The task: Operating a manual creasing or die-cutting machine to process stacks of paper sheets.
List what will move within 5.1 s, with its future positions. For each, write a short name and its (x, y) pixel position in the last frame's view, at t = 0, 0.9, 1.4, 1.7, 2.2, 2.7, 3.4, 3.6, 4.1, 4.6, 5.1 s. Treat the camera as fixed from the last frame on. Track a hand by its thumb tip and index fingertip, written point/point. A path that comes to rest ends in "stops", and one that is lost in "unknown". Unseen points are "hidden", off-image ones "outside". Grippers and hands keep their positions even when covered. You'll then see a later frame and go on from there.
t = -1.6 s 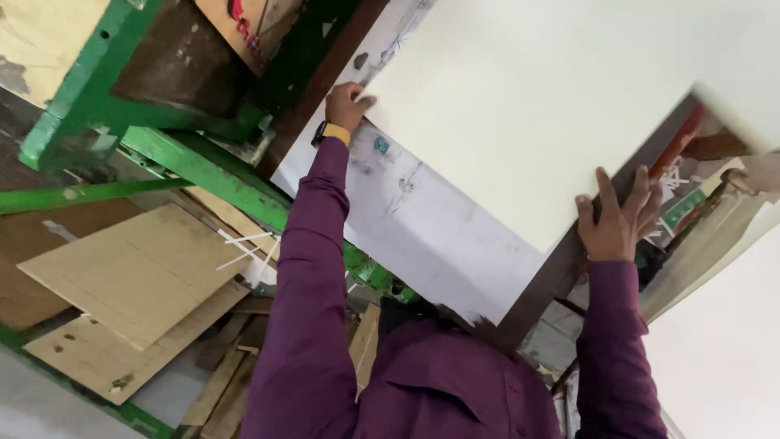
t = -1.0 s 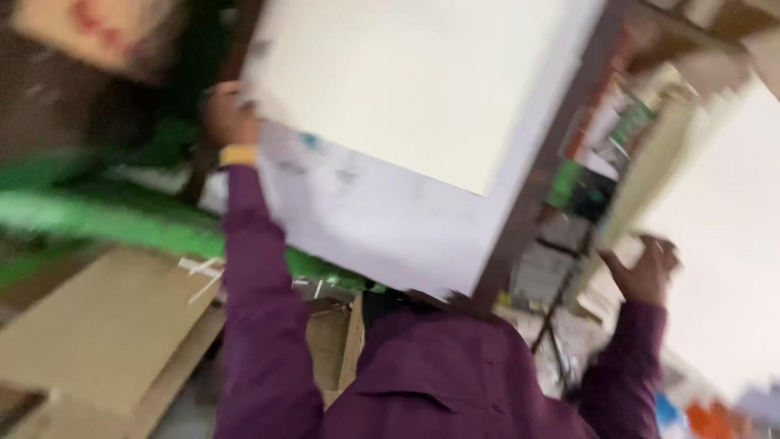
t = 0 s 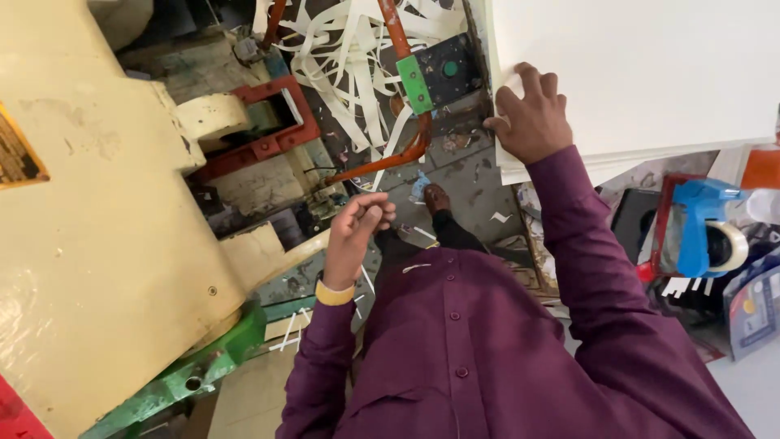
large cream paper sheet: (640, 73) (565, 63) (258, 120) (164, 87) (201, 111) (50, 156) stops
large cream paper sheet: hidden hidden (571, 63) (571, 63) (571, 63) (571, 63) (571, 63) (571, 63) (556, 62) (540, 68) (349, 89)
left hand: (375, 209)/(383, 198) (450, 167)/(455, 144) (161, 241)/(158, 196) (83, 225)/(77, 211) (114, 223)/(108, 225) (178, 326)/(166, 294) (347, 198)/(357, 186) (373, 186)/(384, 175) (391, 168)/(404, 158) (406, 143)/(419, 139) (260, 164)/(260, 130)
right hand: (491, 121)/(502, 107) (559, 143)/(566, 125) (485, 180)/(506, 145) (303, 121)/(290, 105) (423, 103)/(430, 83) (454, 116)/(460, 96) (447, 123)/(448, 110) (445, 124)/(444, 112) (419, 133)/(418, 112) (412, 120)/(402, 99) (505, 154)/(506, 142)

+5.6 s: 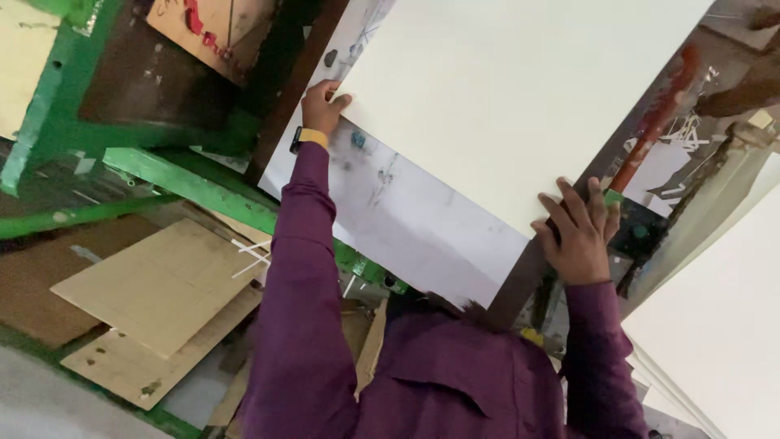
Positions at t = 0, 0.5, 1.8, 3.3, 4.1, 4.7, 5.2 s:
large cream paper sheet: (512, 91) (476, 99) hidden hidden hidden hidden hidden
large cream paper sheet: (719, 329) (719, 329) (719, 329) (525, 86) (475, 86) hidden hidden
large cream paper sheet: hidden hidden hidden (762, 330) (762, 330) (762, 330) outside
left hand: (348, 95)/(343, 81) (337, 97)/(321, 82) (597, 308)/(603, 304) (347, 94)/(346, 81) (375, 140)/(371, 118) (560, 297)/(574, 288) (598, 307)/(604, 306)
right hand: (537, 225)/(546, 203) (659, 319)/(699, 310) (665, 309)/(682, 305) (648, 268)/(654, 259) (664, 323)/(678, 326) (669, 316)/(673, 319) (667, 319)/(667, 312)

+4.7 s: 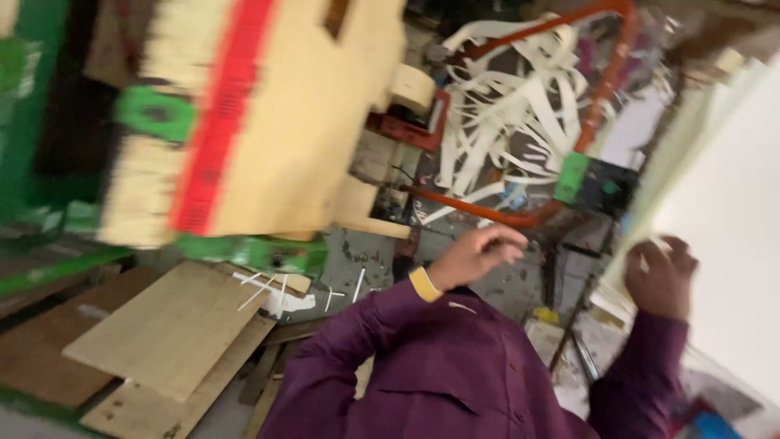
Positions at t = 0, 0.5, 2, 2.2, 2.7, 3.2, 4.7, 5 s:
large cream paper sheet: (725, 232) outside (388, 73) (340, 70) (293, 46) stops
large cream paper sheet: hidden hidden (709, 240) (709, 240) (709, 240) (709, 240) (660, 198) (519, 91)
left hand: (512, 254)/(523, 244) (554, 258)/(562, 256) (269, 107)/(267, 98) (275, 110)/(264, 106) (250, 120)/(234, 108) (478, 355)/(500, 335) (541, 85)/(550, 55) (321, 41)/(335, 20)
right hand: (630, 255)/(634, 257) (623, 256)/(623, 250) (540, 203)/(541, 194) (566, 216)/(567, 205) (603, 255)/(607, 240) (603, 257)/(609, 252) (589, 279)/(597, 269) (583, 261)/(580, 254)

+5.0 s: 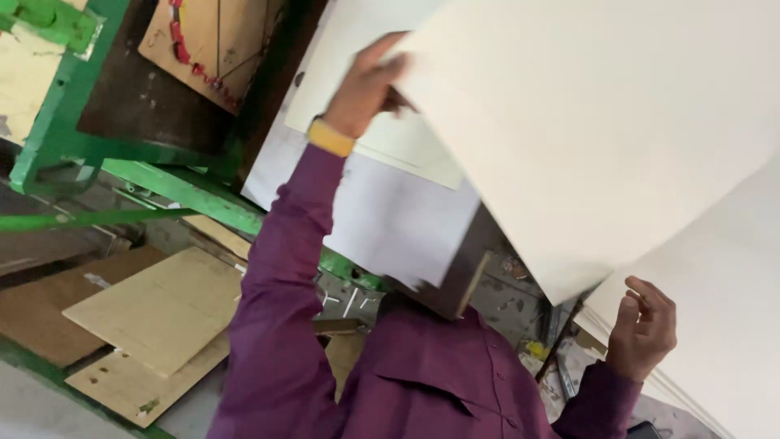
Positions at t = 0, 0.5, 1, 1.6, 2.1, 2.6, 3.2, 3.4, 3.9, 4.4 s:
large cream paper sheet: (585, 122) (494, 87) (421, 105) (467, 73) (467, 73) (467, 73) (467, 73) (467, 73) hidden hidden
large cream paper sheet: (719, 299) (719, 299) (719, 299) (719, 299) (756, 326) (742, 312) (536, 118) (484, 106) (485, 113) (435, 122)
left hand: (409, 59)/(421, 40) (329, 110)/(320, 104) (291, 131)/(281, 121) (476, 362)/(494, 343) (552, 280)/(557, 275) (610, 287)/(616, 286) (370, 11)/(384, 0) (271, 37)/(279, 20) (330, 130)/(320, 121) (299, 136)/(286, 125)
right hand: (634, 294)/(631, 287) (610, 273)/(612, 263) (625, 298)/(640, 274) (624, 286)/(640, 281) (626, 284)/(636, 275) (683, 326)/(689, 307) (627, 299)/(621, 292) (610, 287)/(606, 283) (647, 301)/(644, 293) (637, 319)/(648, 305)

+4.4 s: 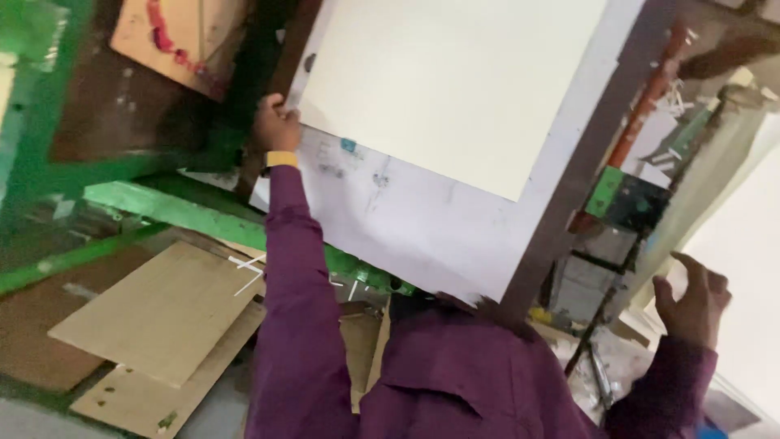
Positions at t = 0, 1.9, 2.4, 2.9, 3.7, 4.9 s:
large cream paper sheet: (445, 85) hidden (325, 119) hidden hidden hidden
large cream paper sheet: (741, 274) (662, 222) (522, 97) (464, 82) (428, 65) hidden
large cream paper sheet: hidden (678, 275) (678, 275) (678, 275) (678, 275) (727, 326)
black smartphone: (713, 419) (713, 419) hidden hidden hidden outside
left hand: (299, 109)/(284, 97) (580, 144)/(587, 129) outside (310, 85)/(302, 70) (376, 168)/(367, 145) (689, 318)/(693, 304)
right hand: (662, 284)/(674, 270) (588, 399)/(627, 429) unknown

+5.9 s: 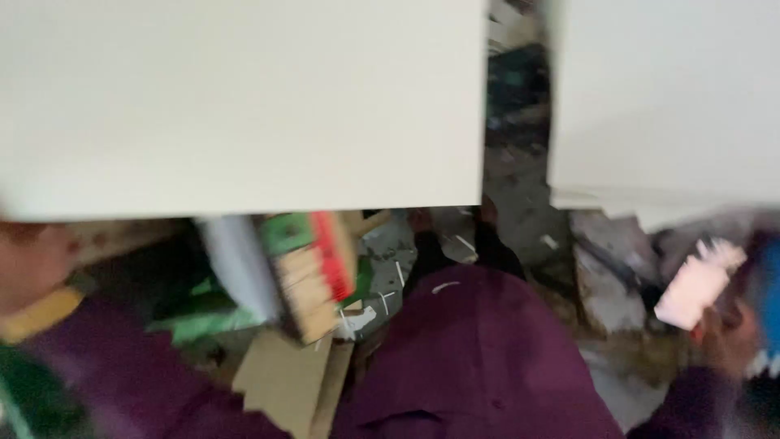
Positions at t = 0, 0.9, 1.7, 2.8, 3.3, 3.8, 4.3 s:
large cream paper sheet: (244, 104) (312, 122) (245, 155) hidden hidden hidden hidden
large cream paper sheet: (670, 98) (670, 98) (774, 147) (604, 121) (455, 114) (252, 104) (322, 81)
black smartphone: (697, 284) hidden (738, 306) (738, 306) (706, 293) (732, 313) hidden
left hand: outside (226, 207)/(221, 207) (437, 372)/(452, 348) (550, 168)/(550, 150) unknown
right hand: (704, 304)/(720, 303) (597, 166)/(632, 150) (601, 162)/(595, 151) (737, 321)/(768, 314) (685, 328)/(731, 319) (731, 315)/(746, 278) (655, 195)/(672, 173)

